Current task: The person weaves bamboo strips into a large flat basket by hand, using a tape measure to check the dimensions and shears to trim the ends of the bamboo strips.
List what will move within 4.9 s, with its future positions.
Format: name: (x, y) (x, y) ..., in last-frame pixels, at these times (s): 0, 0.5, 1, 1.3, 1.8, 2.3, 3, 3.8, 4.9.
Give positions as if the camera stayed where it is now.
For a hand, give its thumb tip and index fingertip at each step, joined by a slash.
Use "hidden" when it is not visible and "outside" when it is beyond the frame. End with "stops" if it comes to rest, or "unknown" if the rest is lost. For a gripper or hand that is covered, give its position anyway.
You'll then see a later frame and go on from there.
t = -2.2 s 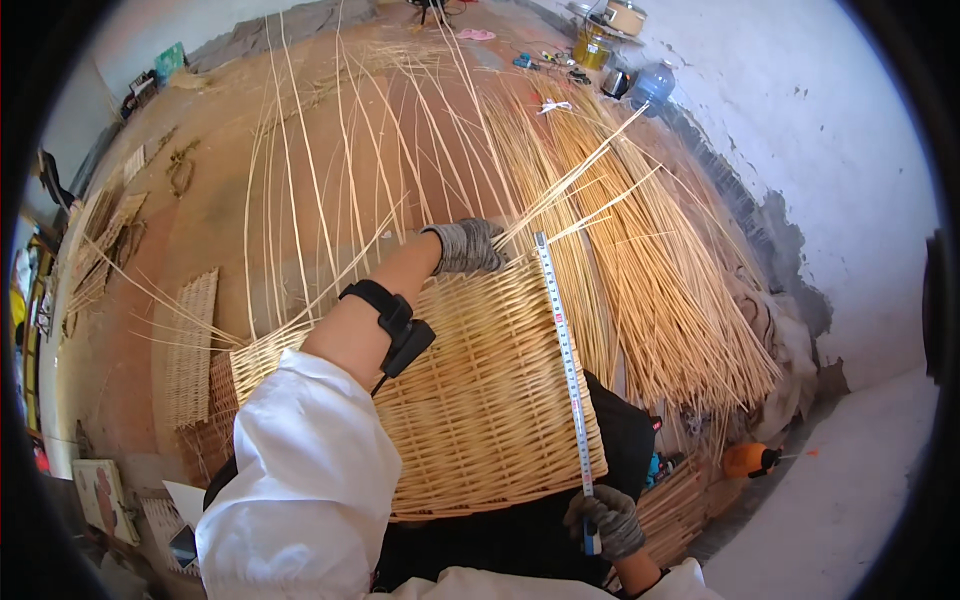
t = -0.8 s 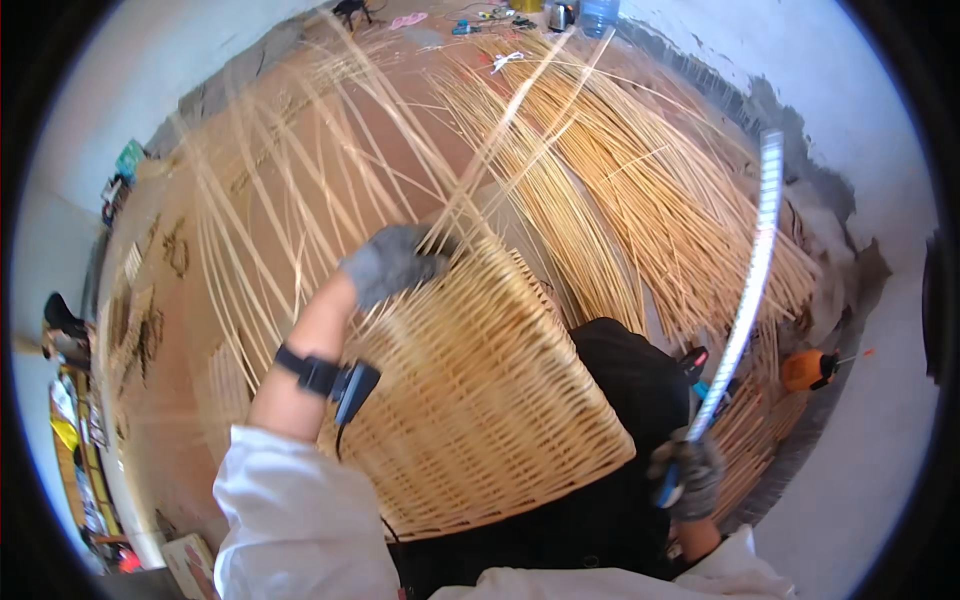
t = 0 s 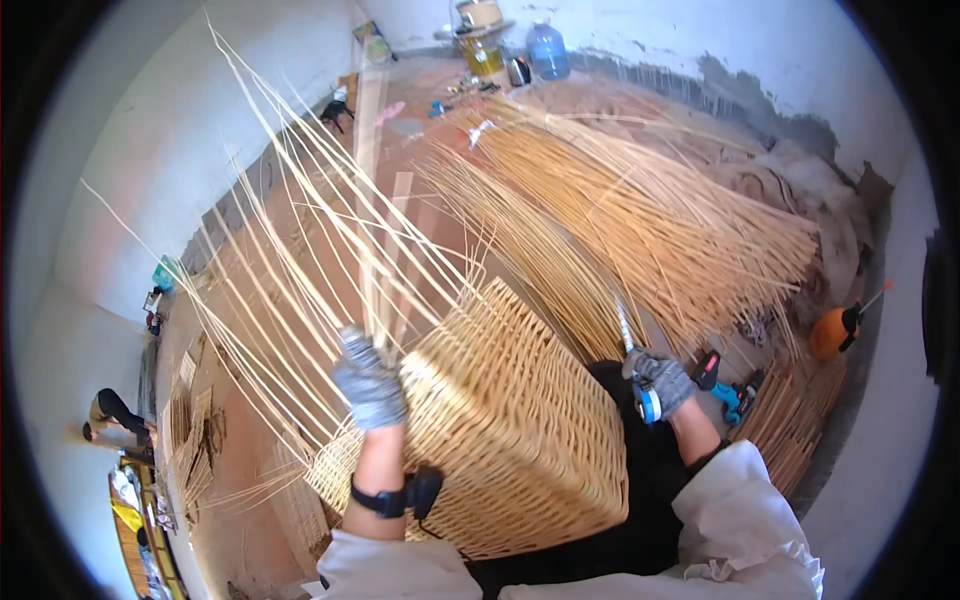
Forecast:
woven bamboo basket: (487, 427) (419, 449) (430, 472) (408, 470) (416, 430) (410, 431) (405, 434) (403, 441) (412, 451)
blue tape measure: (646, 402) (601, 475) (618, 505) (579, 547) (531, 576) (517, 585) (575, 531) (582, 540) (598, 536)
left hand: (332, 331)/(368, 336) (232, 439)/(249, 423) (447, 334)/(389, 297) (331, 418)/(282, 384) (290, 366)/(290, 349) (288, 364)/(290, 349) (318, 321)/(300, 330) (307, 328)/(299, 316) (340, 362)/(324, 336)
right hand: (621, 362)/(618, 375) (578, 420)/(567, 426) (608, 461)/(591, 466) (534, 518)/(529, 521) (487, 548)/(483, 553) (475, 561)/(470, 559) (558, 492)/(550, 508) (539, 515)/(532, 525) (566, 506)/(560, 510)

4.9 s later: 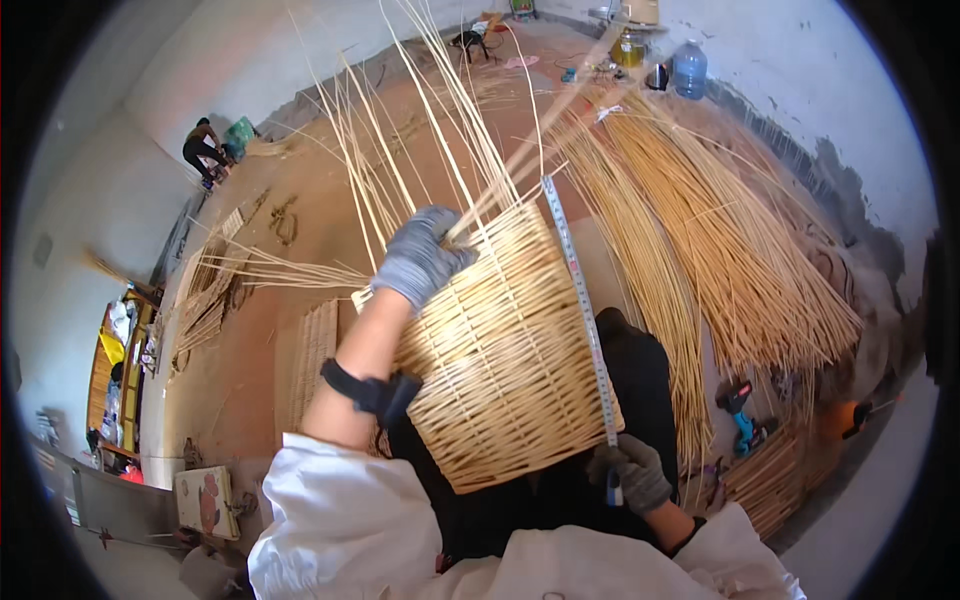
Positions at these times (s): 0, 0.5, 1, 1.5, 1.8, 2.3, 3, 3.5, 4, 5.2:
woven bamboo basket: (502, 352) (508, 345) (505, 348) (496, 350) (498, 351) (502, 366) (523, 352) (520, 377) (511, 373) (510, 378)
blue tape measure: (614, 489) (620, 491) (615, 502) (601, 499) (599, 498) (722, 451) (658, 474) hidden hidden hidden
purple-handled shears: hidden hidden hidden (716, 474) (716, 474) hidden hidden (685, 481) (745, 349) (679, 303)
left hand: (469, 252)/(460, 226) (494, 220)/(493, 212) (491, 219)/(493, 199) (473, 220)/(484, 186) (468, 224)/(485, 196) (436, 245)/(448, 213) (427, 267)/(431, 262) (505, 268)/(506, 255) (526, 264)/(517, 254) (523, 265)/(513, 253)
right hand: (605, 448)/(596, 451) (613, 453)/(602, 457) (603, 456)/(593, 459) (593, 460)/(581, 450) (593, 464)/(581, 457) (739, 424)/(732, 423) (701, 450)/(704, 453) (693, 468)/(694, 459) (721, 363)/(720, 349) (644, 333)/(651, 306)

